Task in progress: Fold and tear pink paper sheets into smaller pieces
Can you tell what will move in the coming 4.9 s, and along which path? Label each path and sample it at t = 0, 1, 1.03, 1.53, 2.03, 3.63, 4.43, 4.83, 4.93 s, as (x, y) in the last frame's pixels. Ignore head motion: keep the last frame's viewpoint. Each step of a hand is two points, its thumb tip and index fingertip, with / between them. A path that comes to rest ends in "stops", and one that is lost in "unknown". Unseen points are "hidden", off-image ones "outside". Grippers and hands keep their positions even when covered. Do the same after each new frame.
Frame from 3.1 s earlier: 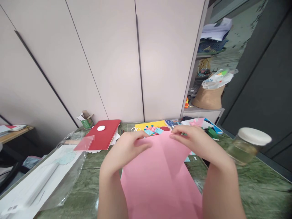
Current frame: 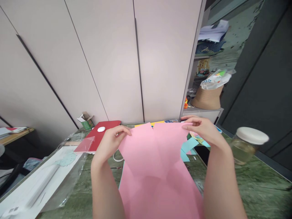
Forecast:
pink paper sheet: (151, 150) (153, 138) (153, 137) (153, 135) (152, 137) (144, 127) (146, 121) (148, 118) (148, 120)
pink paper half sheet: hidden hidden hidden hidden hidden (177, 126) (177, 122) (181, 118) (181, 120)
left hand: (126, 133)/(131, 137) (126, 126)/(127, 116) (127, 126)/(127, 114) (132, 126)/(125, 111) (131, 127)/(129, 118) (131, 124)/(130, 117) (135, 126)/(128, 110) (138, 127)/(131, 110) (140, 127)/(133, 110)
right hand: (184, 127)/(184, 126) (195, 110)/(194, 111) (196, 110)/(194, 111) (196, 111)/(192, 110) (197, 111)/(193, 110) (190, 115)/(194, 105) (188, 114)/(188, 107) (191, 111)/(188, 109) (190, 111)/(188, 109)

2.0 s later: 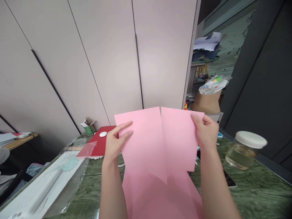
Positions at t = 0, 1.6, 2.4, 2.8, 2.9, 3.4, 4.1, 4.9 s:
pink paper sheet: (151, 141) (144, 131) (146, 126) (148, 123) (148, 125) (137, 119) (136, 110) (132, 110)
pink paper half sheet: hidden (176, 131) (176, 126) (180, 122) (179, 124) (185, 119) (185, 112) (190, 113)
left hand: (132, 131)/(130, 123) (132, 129)/(131, 122) (136, 131)/(129, 116) (139, 131)/(132, 116) (140, 131)/(134, 116) (133, 128)/(128, 119) (133, 129)/(130, 118) (130, 131)/(126, 121)
right hand: (193, 116)/(191, 115) (188, 120)/(191, 110) (185, 119)/(185, 112) (188, 116)/(186, 114) (188, 116)/(186, 114) (199, 114)/(197, 112) (194, 116)/(192, 112) (201, 116)/(200, 114)

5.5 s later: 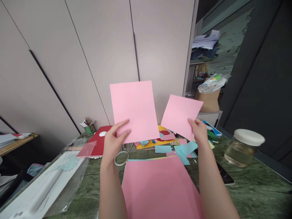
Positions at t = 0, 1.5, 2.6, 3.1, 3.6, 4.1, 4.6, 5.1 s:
pink paper sheet: (135, 112) (162, 116) (158, 146) (158, 145) (157, 144) (157, 145) (158, 148) (158, 149)
pink paper half sheet: (181, 116) (183, 157) stops
left hand: (130, 131)/(128, 121) (145, 131)/(148, 126) (147, 127)/(149, 122) (152, 130)/(150, 128) (150, 129)/(143, 119) (149, 130)/(143, 122) stops
right hand: (190, 119)/(189, 119) (166, 122)/(171, 110) (156, 137)/(166, 108) (159, 140)/(168, 107) (161, 129)/(165, 111) (164, 128)/(163, 120) (167, 126)/(166, 128) (168, 126)/(166, 128)

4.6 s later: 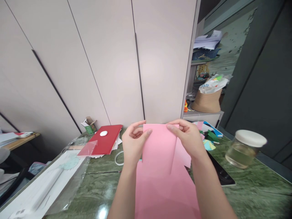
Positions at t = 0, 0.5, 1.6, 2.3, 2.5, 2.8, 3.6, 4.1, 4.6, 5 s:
pink paper sheet: (159, 148) (159, 149) (159, 150) (160, 156) (161, 157) (162, 155) (172, 142) stops
left hand: (150, 130)/(144, 122) (150, 130)/(144, 122) (150, 130)/(145, 125) (163, 137)/(161, 126) (163, 138)/(162, 128) (161, 141)/(162, 130) (145, 140)/(144, 134) stops
right hand: (168, 126)/(167, 128) (169, 126)/(167, 128) (170, 125)/(169, 129) (163, 134)/(161, 136) (163, 136)/(161, 138) (167, 134)/(165, 137) (193, 123)/(193, 123) stops

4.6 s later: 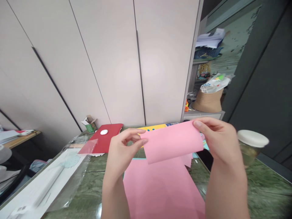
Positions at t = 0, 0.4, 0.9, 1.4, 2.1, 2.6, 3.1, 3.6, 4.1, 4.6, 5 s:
pink paper sheet: (172, 142) (173, 142) (172, 141) (173, 142) (173, 142) (173, 142) (172, 142) (169, 146) (168, 146) (161, 178) (163, 182)
left hand: (145, 139)/(143, 133) (144, 140)/(143, 133) (145, 139)/(143, 133) (145, 139)/(143, 130) (144, 139)/(143, 133) (144, 139)/(143, 133) (144, 139)/(142, 132) (141, 140)/(139, 133) (141, 140)/(140, 133) (147, 171)/(147, 169) (146, 173)/(153, 173)
right hand: (193, 123)/(193, 122) (194, 122)/(193, 123) (194, 122)/(192, 122) (194, 122)/(193, 123) (194, 122)/(193, 123) (194, 122)/(193, 123) (194, 123)/(193, 124) (193, 129)/(193, 130) (191, 129)/(191, 119) (171, 163)/(170, 163) (173, 170)/(167, 171)

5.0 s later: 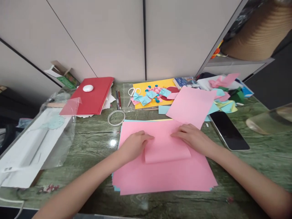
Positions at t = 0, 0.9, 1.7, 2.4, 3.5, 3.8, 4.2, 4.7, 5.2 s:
left hand: (146, 140)/(154, 139) (154, 167)/(154, 139) (154, 168)/(154, 139) (155, 169)/(154, 140) (155, 169)/(154, 140) (155, 168)/(154, 140) (155, 169)/(154, 140) (155, 170)/(154, 140) (157, 166)/(155, 141)
right hand: (180, 136)/(172, 137) (171, 183)/(161, 163) (190, 185)/(189, 164) (163, 195)/(159, 168) (175, 195)/(170, 169) (189, 191)/(186, 170) (190, 191)/(190, 169) (177, 194)/(172, 167) (198, 190)/(193, 167)

